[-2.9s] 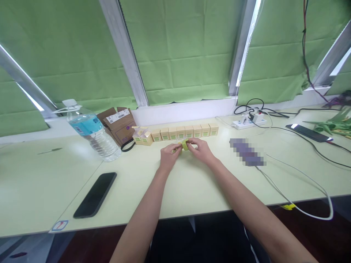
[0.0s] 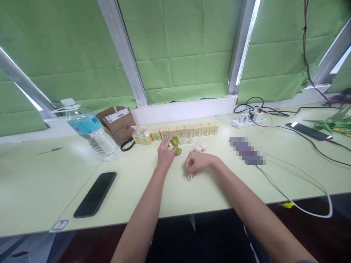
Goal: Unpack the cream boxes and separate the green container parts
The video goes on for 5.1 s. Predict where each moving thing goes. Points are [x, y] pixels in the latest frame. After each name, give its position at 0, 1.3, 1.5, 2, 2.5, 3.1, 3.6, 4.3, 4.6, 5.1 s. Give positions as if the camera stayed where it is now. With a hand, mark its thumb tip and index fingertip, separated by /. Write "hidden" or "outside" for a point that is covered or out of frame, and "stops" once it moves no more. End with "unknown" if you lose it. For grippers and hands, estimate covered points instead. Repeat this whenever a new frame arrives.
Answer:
green container half: [174, 141] [184, 145] [180, 149] [176, 150] [168, 142] [172, 141] [182, 144] [184, 140] stops
green container half: [178, 151] [179, 150] [186, 145] [186, 151] [175, 158] [175, 162] stops
left hand: [175, 146]/[175, 136] [183, 150]/[185, 140] [183, 150]/[185, 140] [180, 152]/[178, 144] [172, 143]/[167, 137] [175, 145]/[172, 136] [182, 149]/[184, 139] [181, 145]/[181, 140] [181, 145]/[182, 143] [180, 145]/[181, 144]
right hand: [187, 175]/[190, 177] [182, 149]/[183, 138] [185, 148]/[183, 139] [185, 155]/[182, 143] [175, 163]/[175, 155] [183, 146]/[181, 146] [181, 148]/[180, 143] [184, 143]/[183, 140] stops

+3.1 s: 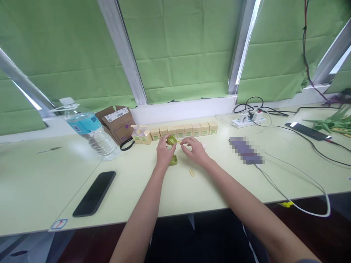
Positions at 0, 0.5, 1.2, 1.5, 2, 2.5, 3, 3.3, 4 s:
green container half: [172, 140] [182, 144] [184, 140] [184, 140] [183, 141] [182, 141] [182, 142] [181, 143] [184, 145]
left hand: [175, 144]/[172, 135] [182, 149]/[184, 139] [180, 145]/[181, 140] [180, 145]/[181, 143] [179, 145]/[180, 144] [180, 145]/[181, 141] [183, 148]/[184, 138] [182, 148]/[183, 138] [182, 150]/[187, 140]

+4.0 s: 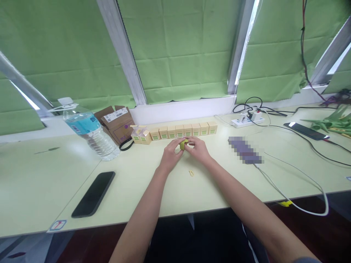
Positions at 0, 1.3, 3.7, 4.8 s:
green container half: [184, 145] [181, 143] [167, 150] [162, 147]
left hand: [182, 150]/[186, 140] [179, 149]/[182, 139] [167, 148]/[165, 149] [184, 147]/[182, 156]
right hand: [183, 145]/[183, 145] [184, 145]/[185, 145] [181, 166]/[173, 164] [183, 159]/[185, 162]

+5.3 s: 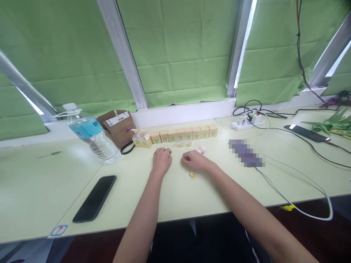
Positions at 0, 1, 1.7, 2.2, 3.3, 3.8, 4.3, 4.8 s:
small cream box: [156, 138] [157, 137] [162, 134] [185, 148] [177, 150] [180, 152] stops
left hand: [169, 155]/[172, 153] [160, 140]/[160, 133] [164, 135]/[162, 124] [184, 141]/[180, 142] [181, 147]/[178, 142] [182, 148]/[179, 143] [184, 150]/[181, 144] [181, 147]/[177, 143]
right hand: [184, 161]/[186, 165] [184, 161]/[184, 164] [184, 160]/[184, 163] [178, 157]/[182, 140] [182, 149]/[181, 143] [189, 144]/[187, 141] [193, 146]/[193, 143] [187, 157]/[182, 147]

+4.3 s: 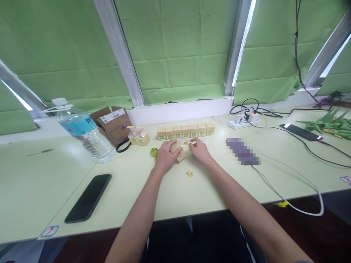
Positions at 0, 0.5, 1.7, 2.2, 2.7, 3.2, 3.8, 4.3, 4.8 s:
small cream box: [178, 152] [177, 150] [181, 145] [181, 146] [183, 146] [180, 146] [183, 144] [183, 145] [179, 142]
left hand: [181, 148]/[178, 142] [178, 146]/[174, 141] [179, 145]/[177, 144] [177, 145]/[177, 147] [169, 142]/[173, 153] [167, 142]/[172, 153] [172, 143]/[179, 142] [186, 154]/[182, 140] [183, 151]/[176, 140]
right hand: [190, 144]/[190, 142] [184, 155]/[179, 145] [185, 142]/[184, 138] [184, 143]/[183, 140] [186, 142]/[184, 141] [188, 140]/[182, 141] [183, 143]/[182, 141] [185, 142]/[182, 139] [190, 138]/[187, 136]

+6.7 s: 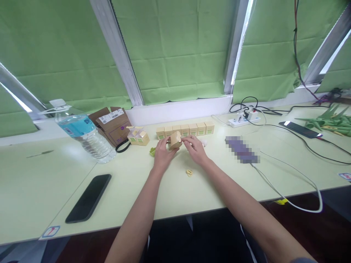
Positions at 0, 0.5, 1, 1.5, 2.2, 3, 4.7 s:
small cream box: [175, 140] [178, 143] [179, 145] [179, 144] [176, 141] [174, 141] [143, 135]
left hand: [177, 148]/[172, 138] [179, 150]/[175, 139] [179, 152]/[177, 140] [178, 151]/[176, 139] [175, 150]/[171, 139] [175, 149]/[170, 139] [156, 139]/[143, 134]
right hand: [185, 141]/[179, 142] [185, 141]/[184, 148] [184, 148]/[186, 150] [184, 144]/[186, 147] [197, 131]/[196, 137] [194, 133]/[193, 139] [186, 139]/[185, 139]

